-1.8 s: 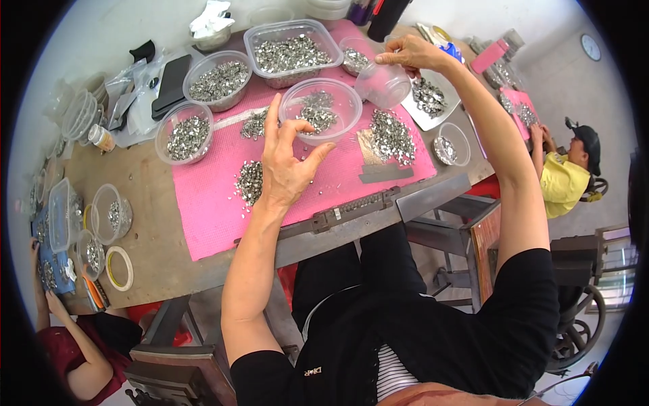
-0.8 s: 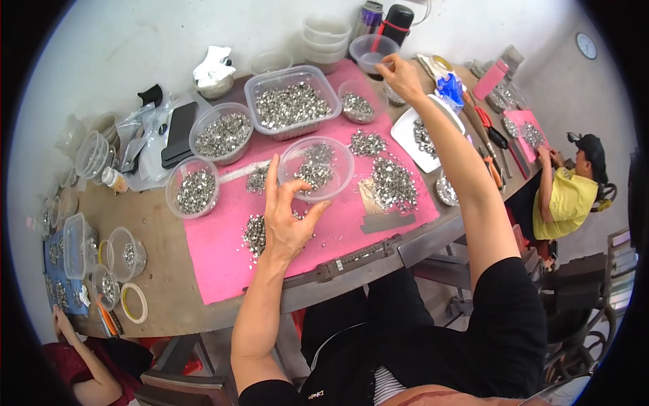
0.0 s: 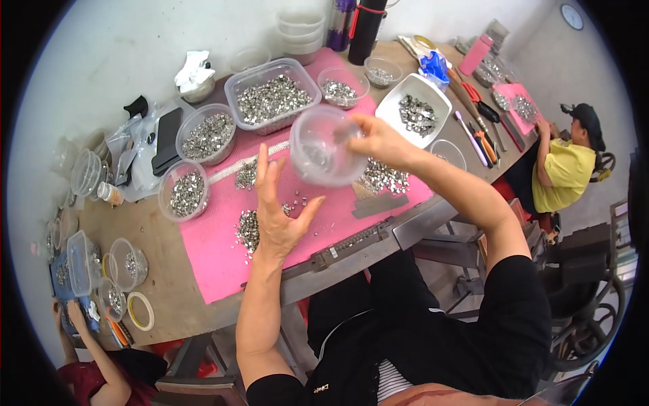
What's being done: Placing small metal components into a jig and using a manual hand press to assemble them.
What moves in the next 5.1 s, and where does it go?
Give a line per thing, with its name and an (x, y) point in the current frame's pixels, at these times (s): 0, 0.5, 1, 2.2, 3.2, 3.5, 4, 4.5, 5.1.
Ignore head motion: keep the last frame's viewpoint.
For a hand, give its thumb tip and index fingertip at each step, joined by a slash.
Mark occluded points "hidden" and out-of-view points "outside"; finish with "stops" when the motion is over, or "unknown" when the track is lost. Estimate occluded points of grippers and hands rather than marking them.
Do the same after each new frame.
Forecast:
larger round clear plastic bowl: (328, 146) (354, 41) (344, 53) hidden hidden hidden hidden hidden hidden
left hand: (319, 197)/(276, 160) (287, 184)/(253, 156) (275, 184)/(243, 163) (263, 171)/(258, 160) (273, 168)/(268, 150) (280, 172)/(276, 158) (310, 203)/(308, 191) (312, 229)/(308, 224) (307, 226)/(305, 220)
right hand: (346, 145)/(333, 131) (369, 50)/(369, 48) (357, 42)/(369, 45) (253, 97)/(266, 95) (293, 195)/(304, 185) (305, 200)/(305, 191) (302, 148)/(309, 170) (337, 207)/(334, 199) (348, 202)/(344, 198)

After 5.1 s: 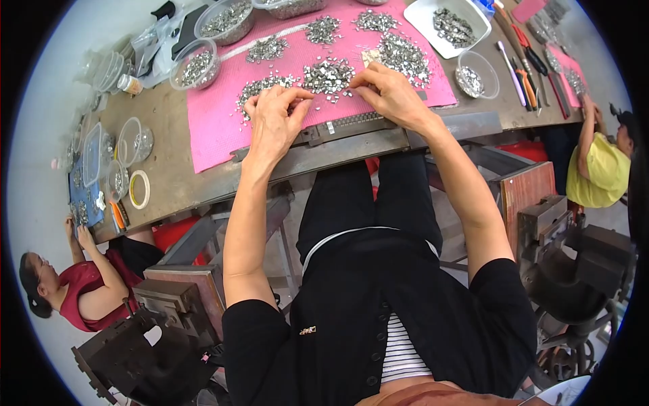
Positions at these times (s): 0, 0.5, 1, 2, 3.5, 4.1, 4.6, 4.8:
left hand: (310, 105)/(309, 100) (298, 97)/(296, 93) (323, 100)/(323, 95) (327, 110)/(327, 105) (329, 101)/(321, 100) (326, 99)/(324, 95) (343, 124)/(339, 118) (341, 124)/(340, 116)
right hand: (359, 88)/(355, 84) (360, 91)/(355, 87) (368, 93)/(361, 90) (352, 105)/(350, 99) (350, 113)/(353, 110) (348, 91)/(352, 86) (357, 116)/(357, 112) (363, 98)/(362, 93)

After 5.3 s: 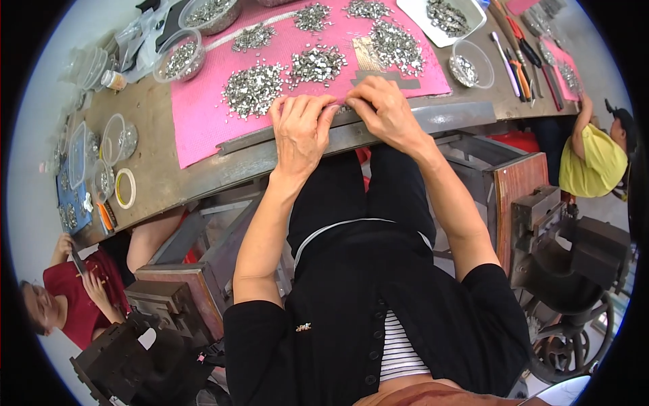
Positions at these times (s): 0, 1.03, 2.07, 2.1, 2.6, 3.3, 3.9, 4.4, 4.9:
left hand: (335, 109)/(332, 100) (307, 99)/(306, 92) (319, 102)/(313, 96) (319, 101)/(314, 95) (320, 100)/(317, 94) (350, 112)/(346, 102) (348, 110)/(344, 103) (335, 101)/(334, 94) (330, 97)/(330, 91)
right hand: (351, 101)/(352, 99) (365, 84)/(358, 76) (344, 78)/(348, 75) (344, 78)/(348, 75) (354, 86)/(355, 79) (371, 108)/(368, 97) (367, 98)/(367, 92) (339, 82)/(337, 74) (338, 81)/(342, 73)

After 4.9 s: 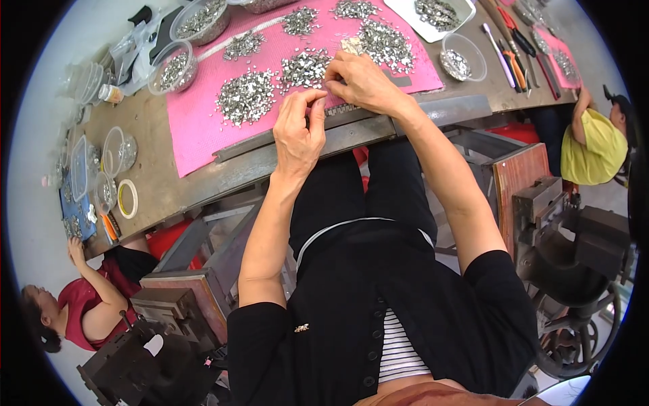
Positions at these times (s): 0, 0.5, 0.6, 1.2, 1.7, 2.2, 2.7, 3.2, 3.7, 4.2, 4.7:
long dark metal jig: (339, 115) (339, 115) (339, 115) (339, 117) (359, 112) (356, 112) (350, 121) (346, 116) (345, 120) stops
left hand: (320, 101)/(320, 95) (316, 105)/(316, 99) (291, 114)/(291, 107) (228, 168)/(209, 153) (347, 124)/(341, 102) (347, 122)/(344, 108) (345, 131)/(346, 116) (343, 129)/(341, 107) (346, 128)/(335, 102) stops
right hand: (329, 83)/(332, 76) (357, 102)/(355, 97) (360, 101)/(357, 97) (386, 82)/(386, 69) (381, 107)/(388, 97) (385, 117)/(382, 110) (386, 11)/(384, 9) (368, 59)/(372, 59) (356, 89)/(353, 83) (366, 112)/(366, 106) (368, 113)/(367, 105)

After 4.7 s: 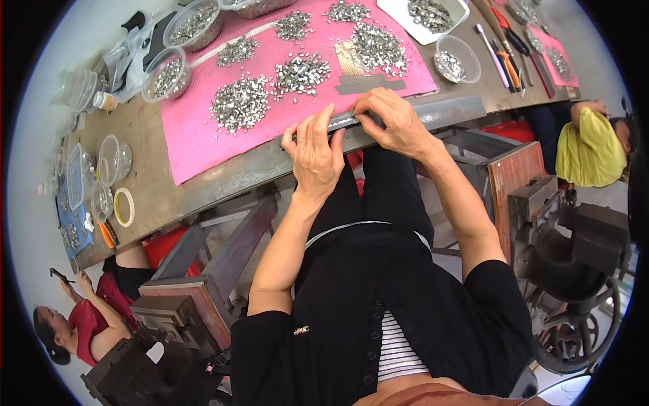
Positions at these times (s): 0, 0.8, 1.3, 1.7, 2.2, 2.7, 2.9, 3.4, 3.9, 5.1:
long dark metal jig: (337, 125) (335, 125) (335, 126) (336, 127) (336, 122) (324, 130) stops
left hand: (341, 132)/(330, 104) (341, 131)/(330, 104) (341, 131)/(331, 103) (341, 133)/(333, 107) (340, 129)/(332, 103) (312, 88)/(309, 79) (294, 46)/(283, 47) (293, 45)/(291, 45) (298, 38)/(294, 38) (281, 36)/(278, 35)
right hand: (363, 117)/(362, 109) (358, 117)/(359, 109) (360, 116)/(359, 111) (365, 131)/(358, 119) (361, 115)/(360, 109) (353, 62)/(350, 59) (316, 26)/(313, 25) (319, 41)/(323, 38) (355, 116)/(355, 112) (307, 76)/(305, 52)

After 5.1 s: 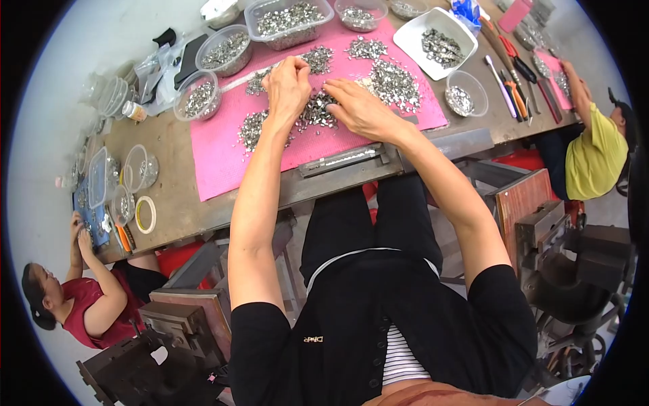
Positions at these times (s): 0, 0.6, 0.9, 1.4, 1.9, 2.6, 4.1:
left hand: (305, 69)/(303, 68) (298, 85)/(295, 83) (296, 89)/(293, 88) (355, 141)/(352, 136) (356, 151)/(354, 146) (355, 162)/(355, 143) (325, 70)/(323, 68)
right hand: (328, 109)/(327, 86) (313, 114)/(314, 88) (325, 89)/(321, 84) (329, 67)/(331, 64) (340, 92)/(346, 89) (348, 118)/(349, 110) (367, 157)/(361, 151)

